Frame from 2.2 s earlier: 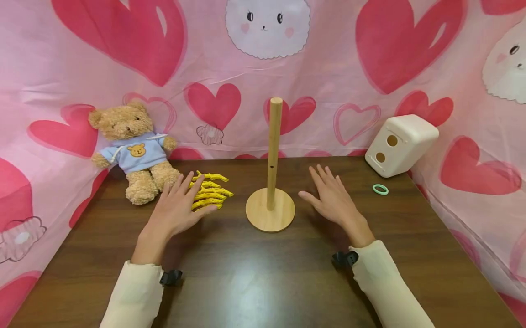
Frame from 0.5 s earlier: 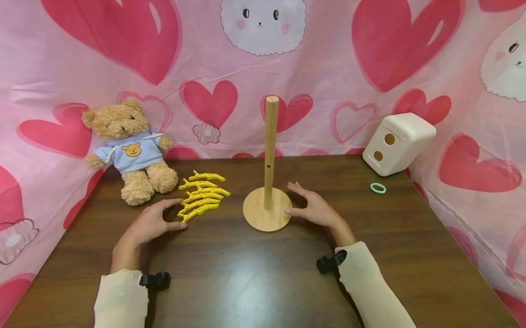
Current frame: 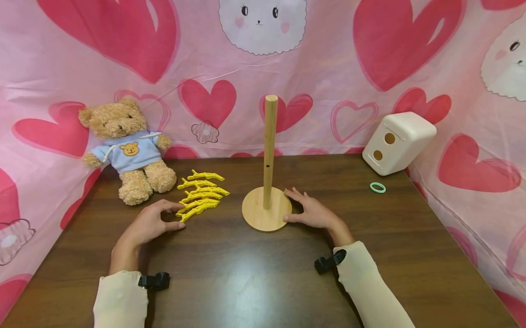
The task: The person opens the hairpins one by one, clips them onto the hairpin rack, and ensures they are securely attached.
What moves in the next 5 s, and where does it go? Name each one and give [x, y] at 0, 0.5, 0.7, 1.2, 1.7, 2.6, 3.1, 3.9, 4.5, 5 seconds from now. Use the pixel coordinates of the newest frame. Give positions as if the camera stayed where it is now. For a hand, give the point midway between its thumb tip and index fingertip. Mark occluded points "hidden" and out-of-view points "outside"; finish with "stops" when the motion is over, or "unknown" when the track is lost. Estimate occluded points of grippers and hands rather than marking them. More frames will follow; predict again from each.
yellow hair clip: [199, 210] [197, 210] [196, 209] [196, 205] [207, 195] [222, 181] [232, 183] [251, 177] [265, 178] [270, 178]
left hand: [182, 217] [183, 223] [183, 222] [178, 207] [187, 196] [205, 186] [211, 182] [235, 185] [247, 184] [255, 184]

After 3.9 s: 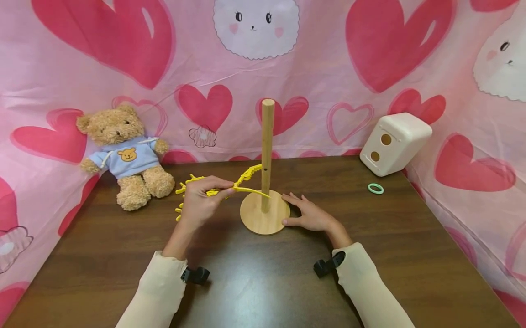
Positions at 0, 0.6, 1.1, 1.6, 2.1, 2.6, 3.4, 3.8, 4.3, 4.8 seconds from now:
yellow hair clip: [248, 180] [262, 181] [267, 180] [265, 181] stops
left hand: [232, 189] [245, 187] [252, 186] [246, 184] [247, 184] [241, 185] [216, 189] [202, 190] [185, 193] [177, 198]

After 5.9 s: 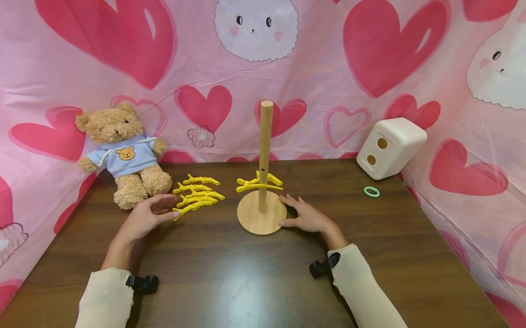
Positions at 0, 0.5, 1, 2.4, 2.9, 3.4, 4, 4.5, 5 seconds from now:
yellow hair clip: [193, 206] [193, 206] [194, 205] [199, 189] [205, 181] [210, 173] [214, 168] [224, 170] [239, 173]
left hand: [175, 207] [177, 213] [176, 216] [176, 191] [181, 182] [183, 175] [190, 172] [201, 175] [217, 176]

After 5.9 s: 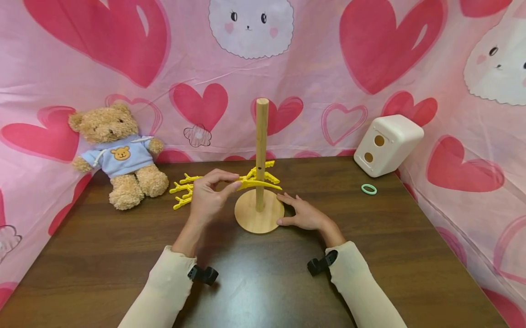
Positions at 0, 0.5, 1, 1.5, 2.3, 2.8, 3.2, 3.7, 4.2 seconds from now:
left hand: [239, 180] [239, 179] [238, 180] [237, 180] [205, 178] [176, 180] [177, 186] [177, 198] [178, 203]

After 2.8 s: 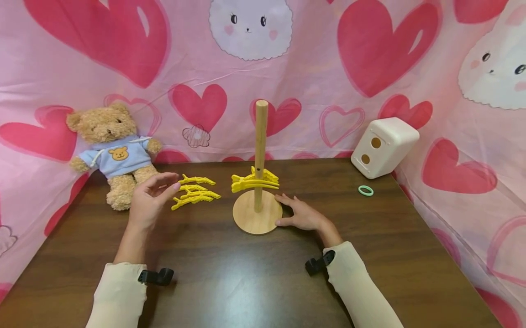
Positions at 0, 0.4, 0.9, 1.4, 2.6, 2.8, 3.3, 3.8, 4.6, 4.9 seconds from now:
yellow hair clip: [192, 200] [192, 200] [192, 200] [192, 200] [193, 200] [193, 200] [196, 198] [200, 191] [206, 180] [209, 175]
left hand: [175, 180] [175, 186] [176, 199] [177, 204] [175, 208] [175, 208] [177, 202] [179, 195] [187, 182] [188, 180]

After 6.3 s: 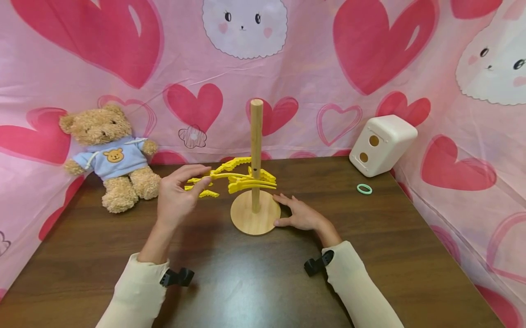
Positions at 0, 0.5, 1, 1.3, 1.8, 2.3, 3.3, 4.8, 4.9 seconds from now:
yellow hair clip: [231, 169] [244, 171] [254, 171] stops
left hand: [208, 173] [224, 175] [236, 176] [235, 176] [235, 177] [230, 176] [185, 173] [183, 193] [183, 194]

